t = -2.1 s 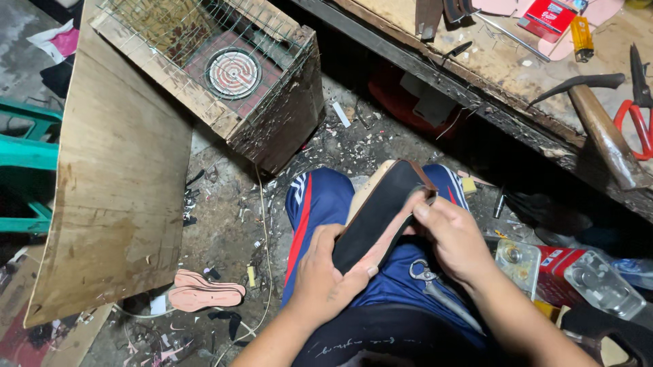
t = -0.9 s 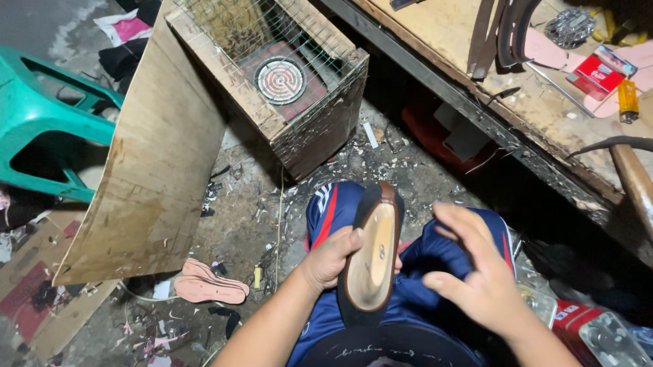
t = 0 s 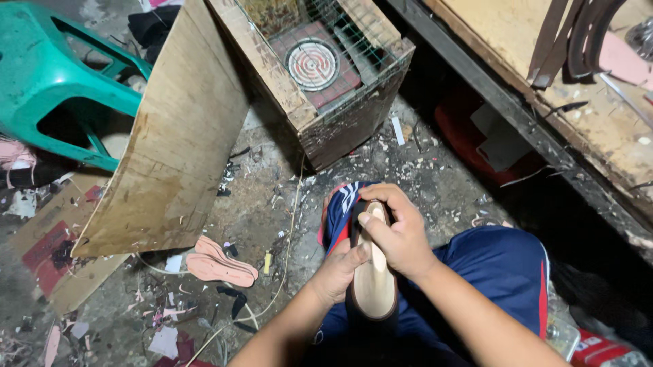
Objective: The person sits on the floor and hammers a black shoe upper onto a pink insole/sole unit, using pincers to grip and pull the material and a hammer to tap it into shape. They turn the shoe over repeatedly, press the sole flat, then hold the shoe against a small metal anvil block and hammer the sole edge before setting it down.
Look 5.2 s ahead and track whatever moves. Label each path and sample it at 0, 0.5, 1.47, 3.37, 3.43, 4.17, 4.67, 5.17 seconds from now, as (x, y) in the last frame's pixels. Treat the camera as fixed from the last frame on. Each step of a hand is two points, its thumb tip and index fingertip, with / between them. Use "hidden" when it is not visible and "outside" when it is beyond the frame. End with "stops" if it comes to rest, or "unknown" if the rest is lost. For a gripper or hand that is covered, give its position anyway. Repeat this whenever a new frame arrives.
black shoe with pink insole on a last: (371, 267) (354, 214) (295, 47) (264, 143) (270, 150) (327, 217) (322, 220) (338, 222)
metal pincers with grey handles: hidden hidden hidden hidden hidden hidden (433, 318) (348, 298)
left hand: (363, 245)/(384, 238) (347, 237)/(352, 215) (295, 72)/(275, 67) (258, 143)/(264, 132) (262, 160)/(266, 142) (270, 159)/(315, 179) (271, 155)/(293, 158) (305, 178)/(320, 177)
right hand: (367, 220)/(367, 196) (351, 279)/(364, 225) unknown

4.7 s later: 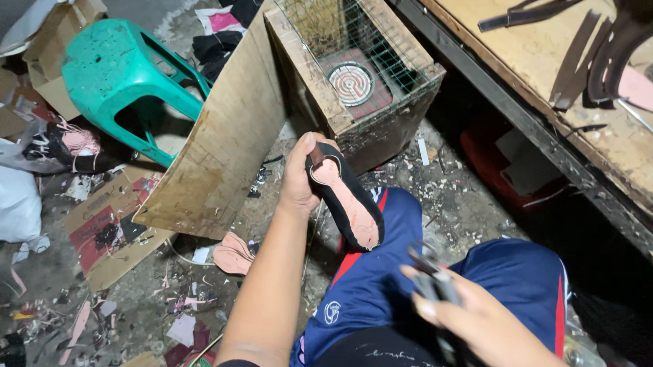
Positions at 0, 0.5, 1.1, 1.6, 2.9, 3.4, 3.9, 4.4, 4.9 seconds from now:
black shoe with pink insole on a last: (345, 198) (360, 194) (364, 189) (362, 181) (379, 192) (401, 194) (402, 197) (456, 191) (470, 229)
metal pincers with grey handles: (437, 291) (364, 243) (376, 242) (370, 231) (628, 156) (434, 211) (426, 209) (477, 212) (486, 263)
left hand: (309, 138)/(326, 143) (336, 153)/(348, 157) (351, 156)/(362, 159) (347, 148)/(360, 151) (357, 140)/(369, 141) (396, 147)/(404, 153) (401, 153)/(405, 158) (453, 157)/(459, 163) (466, 242)/(473, 208)
right hand: (427, 309)/(411, 276) (362, 233)/(342, 240) (372, 223)/(343, 230) (350, 213)/(341, 217) (631, 138)/(611, 131) (430, 232)/(424, 203) (428, 230)/(441, 219) (475, 233)/(493, 226) (494, 286)/(501, 271)

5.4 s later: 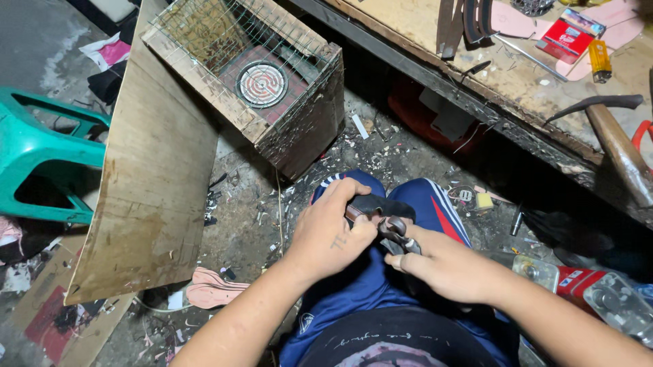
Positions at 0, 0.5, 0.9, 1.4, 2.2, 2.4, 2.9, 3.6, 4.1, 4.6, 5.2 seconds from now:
black shoe with pink insole on a last: (377, 209) (377, 213) (371, 210) (375, 212) (373, 210) (373, 210) (370, 211) (377, 213) (375, 214) (382, 219) (406, 226)
metal pincers with grey handles: (406, 242) (401, 226) (393, 218) (390, 224) (385, 223) (379, 224) (383, 225) (382, 260) (387, 258) (389, 270) (450, 297)
left hand: (368, 221)/(364, 193) (377, 226)/(372, 192) (373, 225)/(369, 190) (364, 220)/(372, 198) (366, 213)/(373, 198) (361, 211)/(370, 199) (361, 216)/(366, 203) (359, 218)/(359, 201) (357, 219)/(356, 200) (340, 214)/(344, 204) (364, 220)/(365, 207)
right hand: (396, 260)/(377, 228) (415, 253)/(416, 234) (415, 239)/(410, 224) (406, 238)/(408, 229) (386, 242)/(402, 229) (380, 235)/(396, 224) (373, 247)/(389, 231) (370, 253)/(365, 257) (365, 252)/(369, 253) (392, 287)/(392, 263) (551, 186)/(579, 166)

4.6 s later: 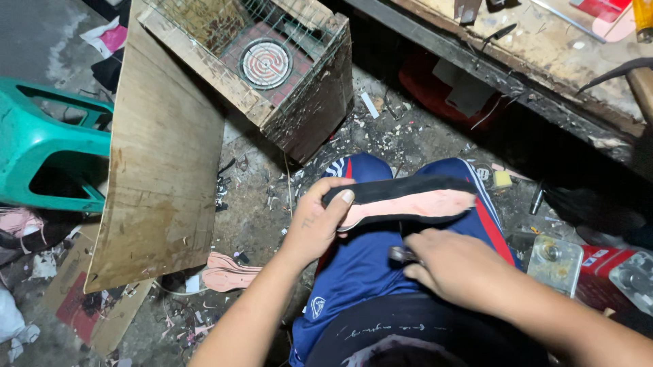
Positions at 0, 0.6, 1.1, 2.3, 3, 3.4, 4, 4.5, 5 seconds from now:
black shoe with pink insole on a last: (400, 203) (425, 209) (430, 198) (423, 200) (419, 206) (434, 210) (443, 210) (449, 193) (448, 193)
metal pincers with grey handles: (408, 256) (473, 283) (473, 283) (473, 283) (473, 283) (497, 266) (491, 195) (483, 197) (479, 193)
hammer with wooden handle: (643, 92) (643, 92) (575, 132) (503, 156) (652, 108) stops
left hand: (355, 199)/(358, 188) (380, 205)/(381, 190) (393, 224)/(381, 175) (389, 227)/(381, 179) (431, 192)/(420, 135) (461, 187)/(467, 143) (477, 183)/(488, 151) (476, 183)/(490, 156) (477, 179)/(488, 158)
right hand: (411, 273)/(411, 248) (588, 161)/(624, 137) (548, 183)/(575, 174) (502, 193)/(514, 168) (545, 190)/(565, 183) (480, 268)/(484, 254) (502, 207)/(502, 194) (493, 206)/(494, 202) (484, 206)/(491, 202)

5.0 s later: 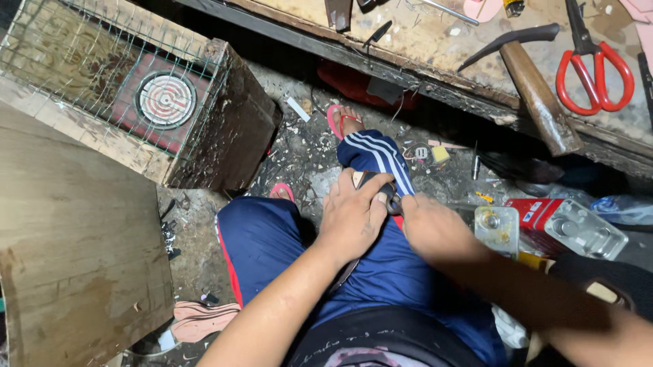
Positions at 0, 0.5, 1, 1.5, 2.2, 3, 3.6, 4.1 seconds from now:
black shoe with pink insole on a last: (359, 224) (358, 226) (356, 237) (357, 239) (354, 242) (351, 240) (370, 205) (331, 217)
metal pincers with grey handles: (398, 207) (402, 206) (400, 207) (420, 202) (418, 201) (401, 199) (413, 286) (413, 286)
hammer with wooden handle: (534, 90) (534, 90) (534, 90) (534, 90) (534, 90) (534, 90) (534, 90) (549, 85)
left hand: (383, 204)/(390, 178) (387, 200)/(391, 177) (386, 197)/(390, 177) (388, 195)/(394, 174) (387, 195)/(390, 175) (387, 185)/(391, 172) (389, 215)/(370, 166) (371, 238)/(383, 179)
right hand: (405, 220)/(411, 213) (402, 219)/(411, 209) (397, 221)/(413, 211) (413, 216)/(419, 208) (409, 217)/(411, 200) (405, 213)/(415, 197) (430, 233)/(437, 210) (546, 124)/(570, 102)

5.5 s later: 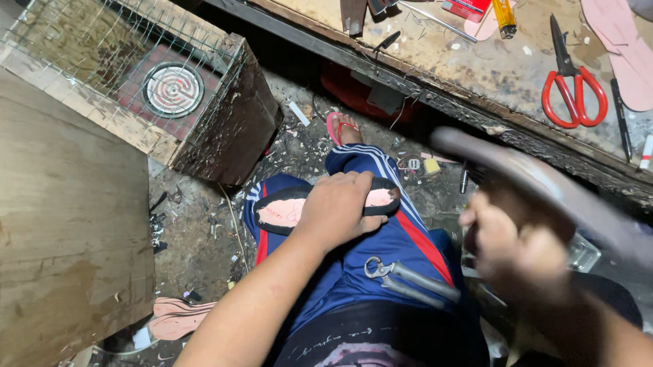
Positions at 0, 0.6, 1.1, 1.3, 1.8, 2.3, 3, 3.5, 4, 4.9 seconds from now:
black shoe with pink insole on a last: (326, 206) (323, 211) (321, 210) (320, 209) (320, 208) (331, 204) (294, 222) (287, 228) (292, 256) (286, 201)
hammer with wooden handle: (520, 209) (421, 205) (443, 228) (398, 219) (459, 209) (475, 208) (422, 252) (413, 203) (376, 205) (321, 218)
left hand: (382, 224)/(367, 188) (372, 232)/(355, 195) (356, 225)/(342, 197) (358, 226)/(343, 196) (377, 221)/(358, 180) (368, 224)/(350, 181) (322, 238)/(291, 195) (314, 245)/(277, 199) (250, 201)/(285, 186) (251, 176)/(272, 177)
right hand: (431, 201)/(424, 165) (417, 228)/(435, 211) (386, 234)/(386, 200) (395, 238)/(408, 216) (439, 229)/(443, 197) (457, 232)/(458, 200) (389, 258)/(382, 209) (390, 230)/(387, 206) (378, 214)/(371, 184) (336, 235)/(336, 203)

